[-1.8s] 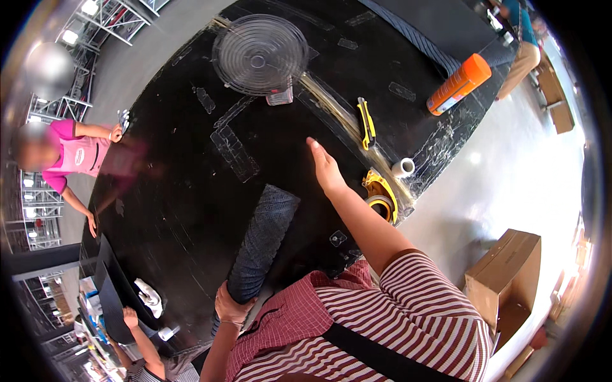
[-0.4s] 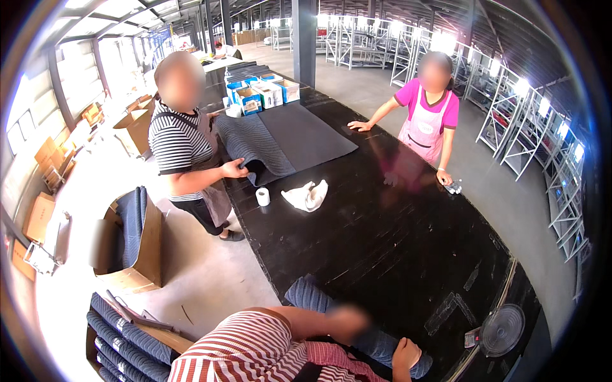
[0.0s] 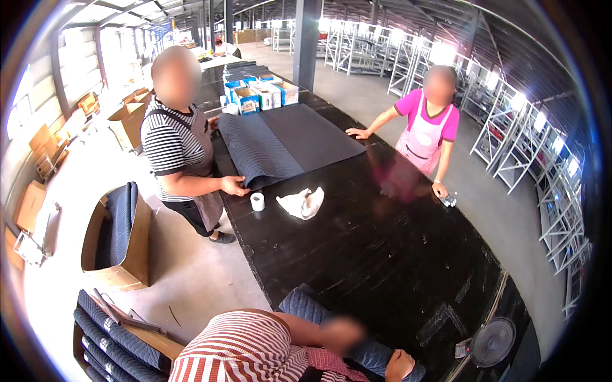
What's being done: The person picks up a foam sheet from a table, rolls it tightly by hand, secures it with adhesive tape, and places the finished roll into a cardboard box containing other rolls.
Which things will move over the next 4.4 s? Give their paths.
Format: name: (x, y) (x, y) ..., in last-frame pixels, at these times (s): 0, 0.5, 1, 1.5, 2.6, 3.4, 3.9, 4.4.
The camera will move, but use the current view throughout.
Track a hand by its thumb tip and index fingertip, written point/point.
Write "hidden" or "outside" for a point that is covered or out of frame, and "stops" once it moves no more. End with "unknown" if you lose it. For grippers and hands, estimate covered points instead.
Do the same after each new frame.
small white roll of clear wrapping tape: outside outside outside hidden (437, 354) (386, 323) (395, 334) (387, 343)
left hand: (344, 352)/(361, 332) (338, 351)/(355, 327) (342, 350)/(354, 328) (331, 343)/(353, 320) (340, 349)/(358, 323) (373, 337)/(370, 323) (364, 307)/(364, 307) (370, 321)/(371, 319)
right hand: (398, 350)/(399, 353) (395, 345)/(395, 348) (393, 348)/(392, 348) outside (431, 350)/(429, 345) (383, 325)/(385, 325) (387, 330)/(394, 324) (379, 338)/(387, 332)

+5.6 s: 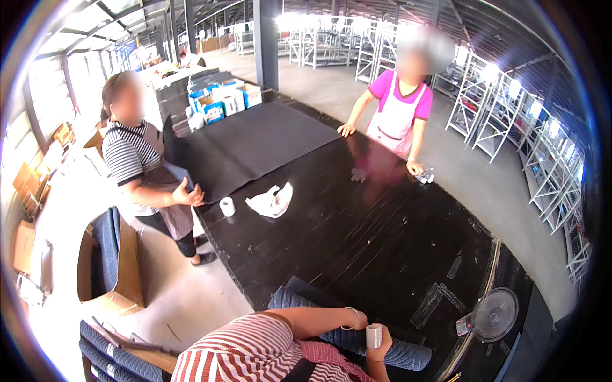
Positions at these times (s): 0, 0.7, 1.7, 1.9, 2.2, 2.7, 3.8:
rolled blue-gray foam mat: (346, 335) (346, 335) (358, 324) (359, 319) (362, 314) (364, 313) (368, 302)
small white roll of clear wrapping tape: (374, 336) (373, 331) (379, 315) (374, 321) (377, 307) (382, 302) (384, 296)
left hand: (366, 327)/(361, 327) (365, 324)/(359, 322) (353, 338)/(363, 320) (357, 330)/(369, 311) (362, 321)/(370, 301) (358, 329)/(373, 301) (366, 317)/(381, 284)
right hand: (371, 331)/(374, 326) (370, 327)/(375, 324) (376, 312)/(379, 307) (370, 318)/(374, 313) (374, 305)/(378, 301) (382, 302)/(385, 293) (383, 293)/(386, 289)

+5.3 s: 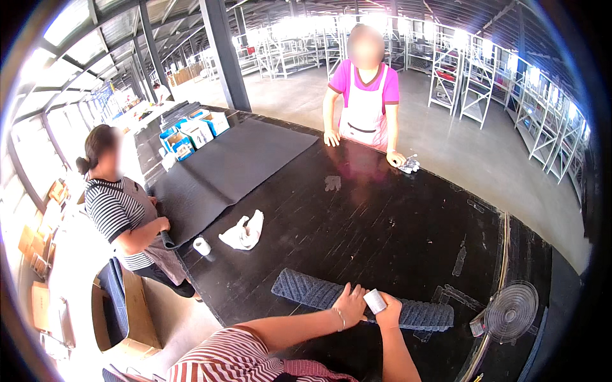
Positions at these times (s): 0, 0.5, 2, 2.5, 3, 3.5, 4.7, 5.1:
rolled blue-gray foam mat: (361, 305) (364, 299) (367, 311) (339, 358) (343, 357) (343, 346) (348, 342) (352, 333)
small white roll of clear wrapping tape: (375, 302) (376, 296) (363, 330) (335, 378) (339, 372) (341, 364) (343, 351) (349, 347)
left hand: (365, 320)/(364, 294) (361, 319)/(367, 288) (358, 315)/(366, 299) (327, 370)/(333, 351) (330, 374)/(341, 348) (334, 354)/(344, 336) (338, 355)/(342, 333) (341, 346)/(345, 323)
right hand: (374, 298)/(376, 293) (375, 292)/(377, 282) (362, 330)/(364, 323) (329, 381)/(330, 374) (336, 371)/(338, 364) (337, 363)/(341, 356) (342, 349)/(345, 340) (345, 346)/(348, 339)

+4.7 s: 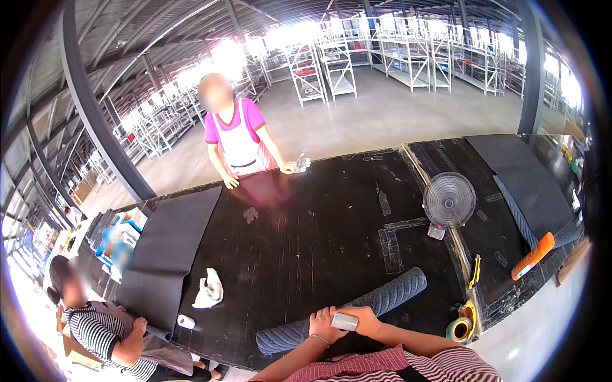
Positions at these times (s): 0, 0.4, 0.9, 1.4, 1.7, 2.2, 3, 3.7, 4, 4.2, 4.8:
rolled blue-gray foam mat: (344, 314) (343, 308) (339, 301) (335, 288) (328, 282) (327, 273) (341, 323) (336, 309) (332, 302) (333, 297) (328, 284)
small white roll of clear wrapping tape: (345, 322) (348, 317) (337, 295) (345, 298) (333, 276) (341, 296) (354, 331) (350, 316) (342, 300) (345, 305) (334, 295)
left hand: (346, 328)/(334, 311) (343, 322)/(332, 305) (342, 317)/(325, 295) (335, 304)/(322, 284) (335, 295)/(320, 271) (332, 285)/(320, 265) (341, 332)/(334, 312) (344, 322)/(337, 297) (342, 315)/(330, 289) (337, 304)/(329, 292) (331, 292)/(324, 269)
right hand: (343, 321)/(339, 313) (345, 319)/(342, 312) (336, 294)/(333, 289) (341, 298)/(338, 291) (332, 276)/(330, 271) (338, 295)/(334, 289) (348, 334)/(344, 330) (347, 314)/(344, 306) (339, 300)/(334, 293) (342, 304)/(339, 294) (331, 294)/(327, 284)

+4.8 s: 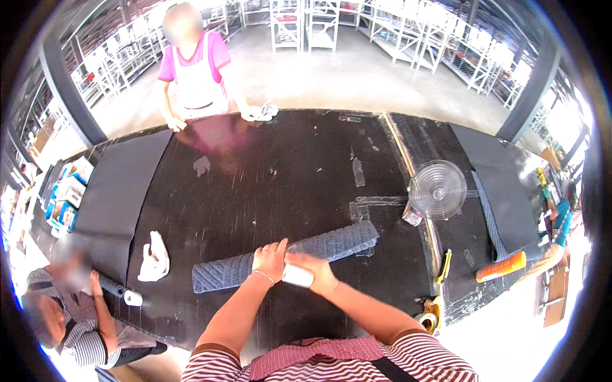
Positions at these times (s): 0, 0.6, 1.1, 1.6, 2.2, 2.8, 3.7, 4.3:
rolled blue-gray foam mat: (289, 258) (305, 312) (297, 292) (294, 286) (301, 278) (303, 284) (311, 284) (226, 251)
small white roll of clear wrapping tape: (297, 276) (324, 324) (318, 305) (303, 296) (342, 305) (428, 276) (427, 281) (427, 281)
left hand: (292, 268)/(285, 240) (311, 326)/(307, 300) (306, 308)/(302, 276) (304, 300)/(300, 268) (299, 296)/(299, 261) (310, 300)/(310, 264) (281, 327)/(269, 293) (304, 300)/(315, 268)
right hand: (294, 274)/(290, 262) (318, 325)/(315, 320) (313, 305)/(310, 294) (304, 292)/(301, 284) (343, 309)/(346, 299) (430, 273)/(430, 272) (402, 342)/(431, 263) (332, 345)/(360, 238)

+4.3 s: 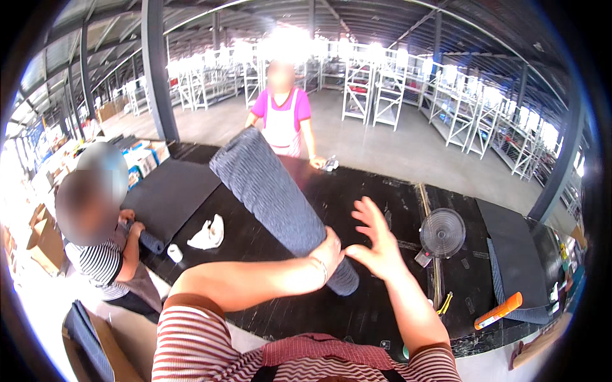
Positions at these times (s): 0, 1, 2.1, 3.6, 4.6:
rolled blue-gray foam mat: (292, 220) (348, 242) (267, 284) (169, 326) outside
left hand: (329, 268)/(343, 250) (337, 299)/(346, 287) (269, 296)/(271, 274) (130, 334)/(138, 316) unknown
right hand: (347, 254)/(371, 198) (356, 188)/(360, 161) (393, 293)/(389, 289) (323, 316)/(317, 310) (199, 378)/(191, 359)

